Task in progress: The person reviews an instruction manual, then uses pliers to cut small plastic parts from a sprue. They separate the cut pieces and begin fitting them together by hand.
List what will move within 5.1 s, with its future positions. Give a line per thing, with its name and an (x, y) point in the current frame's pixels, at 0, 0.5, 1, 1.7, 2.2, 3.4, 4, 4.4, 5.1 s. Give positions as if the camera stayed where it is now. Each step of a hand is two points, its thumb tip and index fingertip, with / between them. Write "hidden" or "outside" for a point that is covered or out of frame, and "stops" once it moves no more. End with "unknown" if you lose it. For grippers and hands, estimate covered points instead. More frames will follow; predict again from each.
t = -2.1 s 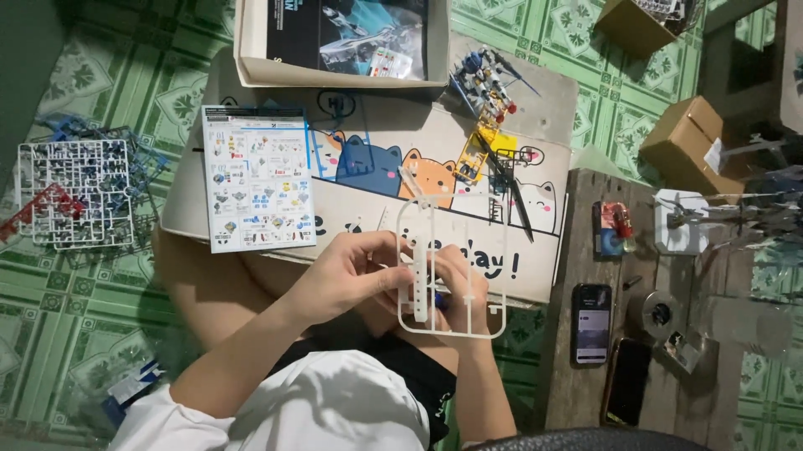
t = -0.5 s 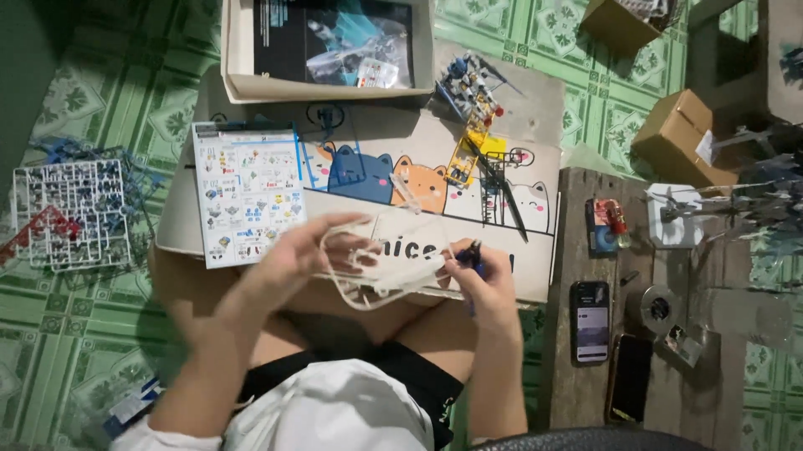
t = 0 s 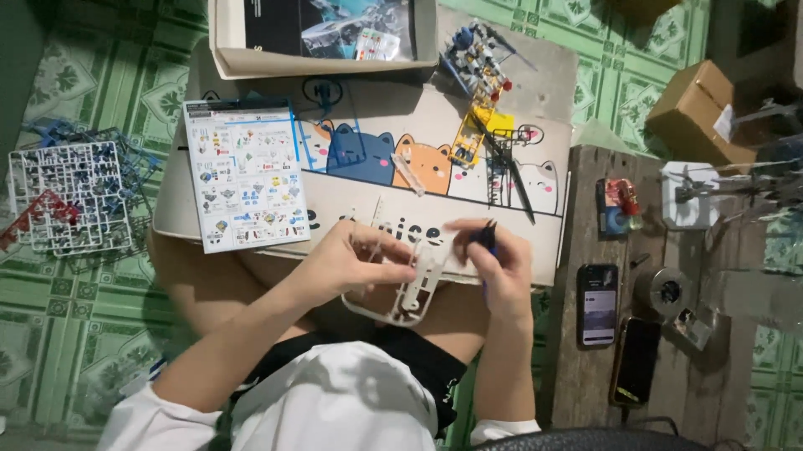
white plastic sprue frame: (394, 271) (406, 282) (408, 288) (408, 279) (405, 277) (398, 241) (506, 183) (500, 191) (500, 191)
blue-handled cutting pliers: (486, 244) (461, 278) (460, 275) (455, 289) (450, 289) (451, 248) (551, 220) (517, 210) (523, 218)
white plastic strip with holes: (419, 278) (427, 284) (428, 292) (426, 280) (423, 279) hidden (414, 230) (414, 230) (426, 234)
left hand: (410, 285)/(413, 263) (424, 280)/(425, 266) (424, 284)/(429, 271) (420, 267)/(424, 260) (419, 265)/(422, 261) (399, 230)/(403, 216) (384, 245)/(394, 239) (366, 252)/(373, 244) (395, 236)/(386, 218)
right hand: (463, 251)/(447, 235) (443, 258)/(438, 226) (438, 261)/(439, 229) (429, 272)/(433, 256) (422, 276)/(427, 265) (434, 251)/(432, 242) (545, 205)/(556, 193) (526, 201)/(543, 182) (429, 241)/(432, 230)

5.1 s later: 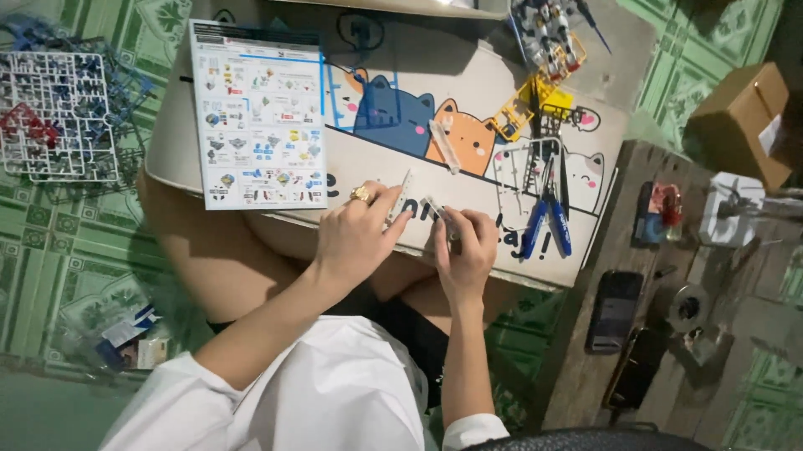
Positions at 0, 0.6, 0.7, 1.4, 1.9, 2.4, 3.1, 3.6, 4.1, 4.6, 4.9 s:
long white plastic shell piece: (401, 195) (407, 223) (407, 223) (413, 244) (411, 246) (399, 247) (395, 247) (340, 206) (307, 194) (325, 196) (327, 197)
white plastic strip with holes: (440, 214) (470, 222) (466, 220) (421, 237) (416, 243) (404, 244) (399, 242) (438, 200) stops
left hand: (405, 211)/(398, 189) (402, 224)/(409, 208) (403, 227)/(410, 213) (410, 253)/(413, 232) (406, 253)/(408, 238) (399, 254)/(401, 242) (397, 252)/(395, 243) (357, 219)/(356, 211) (320, 204)/(315, 187) (333, 210)/(330, 191) (333, 211)/(330, 193)
right hand: (441, 220)/(446, 209) (465, 225)/(471, 211) (468, 229)/(472, 212) (420, 248)/(426, 234) (415, 253)/(423, 242) (400, 258)/(408, 244) (400, 255)/(406, 241) (444, 208)/(452, 196) (442, 174)/(453, 152) (443, 154)/(457, 134) (440, 133)/(445, 108)

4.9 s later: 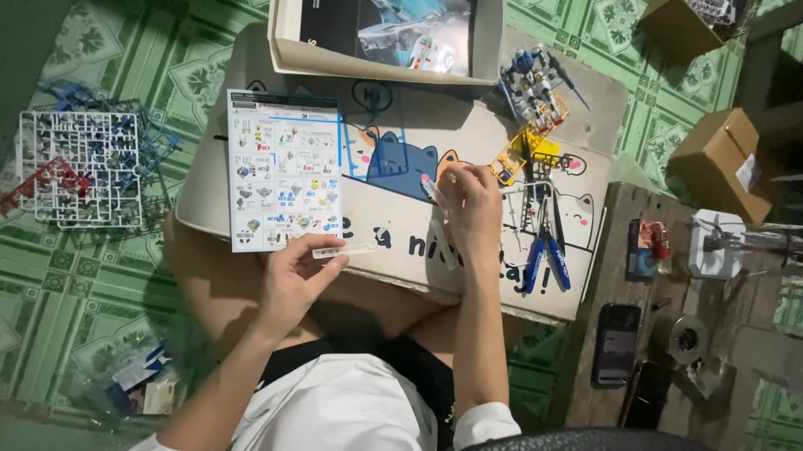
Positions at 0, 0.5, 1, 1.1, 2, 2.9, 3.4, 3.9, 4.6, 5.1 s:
long white plastic shell piece: (434, 193) (434, 193) (434, 193) (434, 193) (434, 193) (434, 193) (434, 193) (434, 193) (435, 206) (457, 240)
long white plastic shell piece: (343, 251) (344, 246) (363, 235) (366, 234) (361, 229) stops
tiny white plastic connector: hidden hidden hidden hidden hidden (388, 302) (392, 302) (389, 293) (371, 264) (390, 270)
tiny white plastic peg: hidden hidden hidden hidden hidden (406, 294) (400, 302) (419, 256) (415, 246) (412, 238)
left hand: (346, 262)/(344, 246) (351, 241)/(354, 233) (365, 247)/(366, 239) (370, 256)/(373, 247) (352, 279)/(356, 266) (388, 306)/(393, 292) (388, 312)/(390, 290) (379, 300)/(388, 288) (368, 271)/(369, 261) (388, 280)/(391, 266)
right hand: (441, 190)/(445, 169) (431, 262)/(421, 245) (407, 272)/(404, 248) (400, 274)/(401, 252) (394, 247)/(388, 242) (414, 293)/(413, 284) (404, 308)/(404, 295) (417, 267)/(420, 255) (435, 216)/(447, 200) (459, 251)/(453, 235)

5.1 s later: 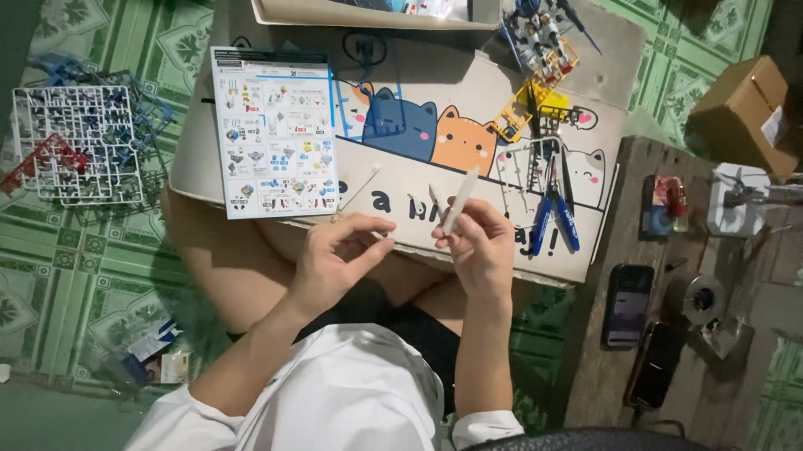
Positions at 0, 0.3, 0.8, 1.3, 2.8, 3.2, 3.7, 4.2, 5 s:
long white plastic shell piece: (460, 200) (463, 216) (450, 215) (449, 234) (446, 256) (447, 257) (435, 250) (427, 254) (427, 256)
long white plastic shell piece: (359, 188) (359, 188) (359, 188) (362, 182) (422, 238) (411, 242) (422, 250) (423, 246) (420, 255)
tiny white plastic connector: (390, 233) (392, 233) (388, 216) (385, 201) stops
left hand: (390, 245)/(392, 231) (391, 244)/(394, 231) (390, 206)/(399, 202) (365, 195)/(364, 179) (424, 251)/(427, 225) (422, 247)/(434, 228) (429, 255)/(436, 231) (426, 251)/(433, 229) (423, 263)/(423, 236)
right hand: (465, 216)/(458, 200) (463, 233)/(458, 199) (465, 228)/(461, 204) (450, 238)/(469, 207) (439, 267)/(442, 236) (451, 252)/(450, 253) (435, 252)/(446, 244) (430, 258)/(443, 237) (429, 261)/(438, 243)

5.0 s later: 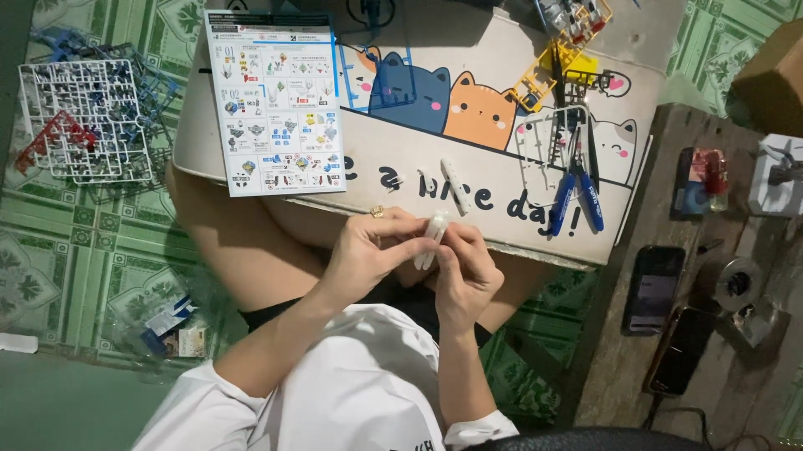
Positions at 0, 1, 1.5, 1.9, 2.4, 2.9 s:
long white plastic shell piece: (433, 242) (427, 239) (430, 242) (501, 208) (494, 189) (490, 183)
long white plastic shell piece: (427, 241) (422, 239) (422, 241) (383, 197) (351, 131) (385, 120)
left hand: (430, 248)/(431, 219) (423, 248)/(426, 221) (423, 250)/(430, 234) (385, 196)/(389, 190) (386, 148)/(396, 132) (451, 176)/(466, 170)
right hand: (437, 246)/(447, 226) (424, 252)/(439, 232) (425, 255)/(442, 236) (504, 213)/(514, 191) (494, 194)/(505, 175) (489, 192)/(501, 176)

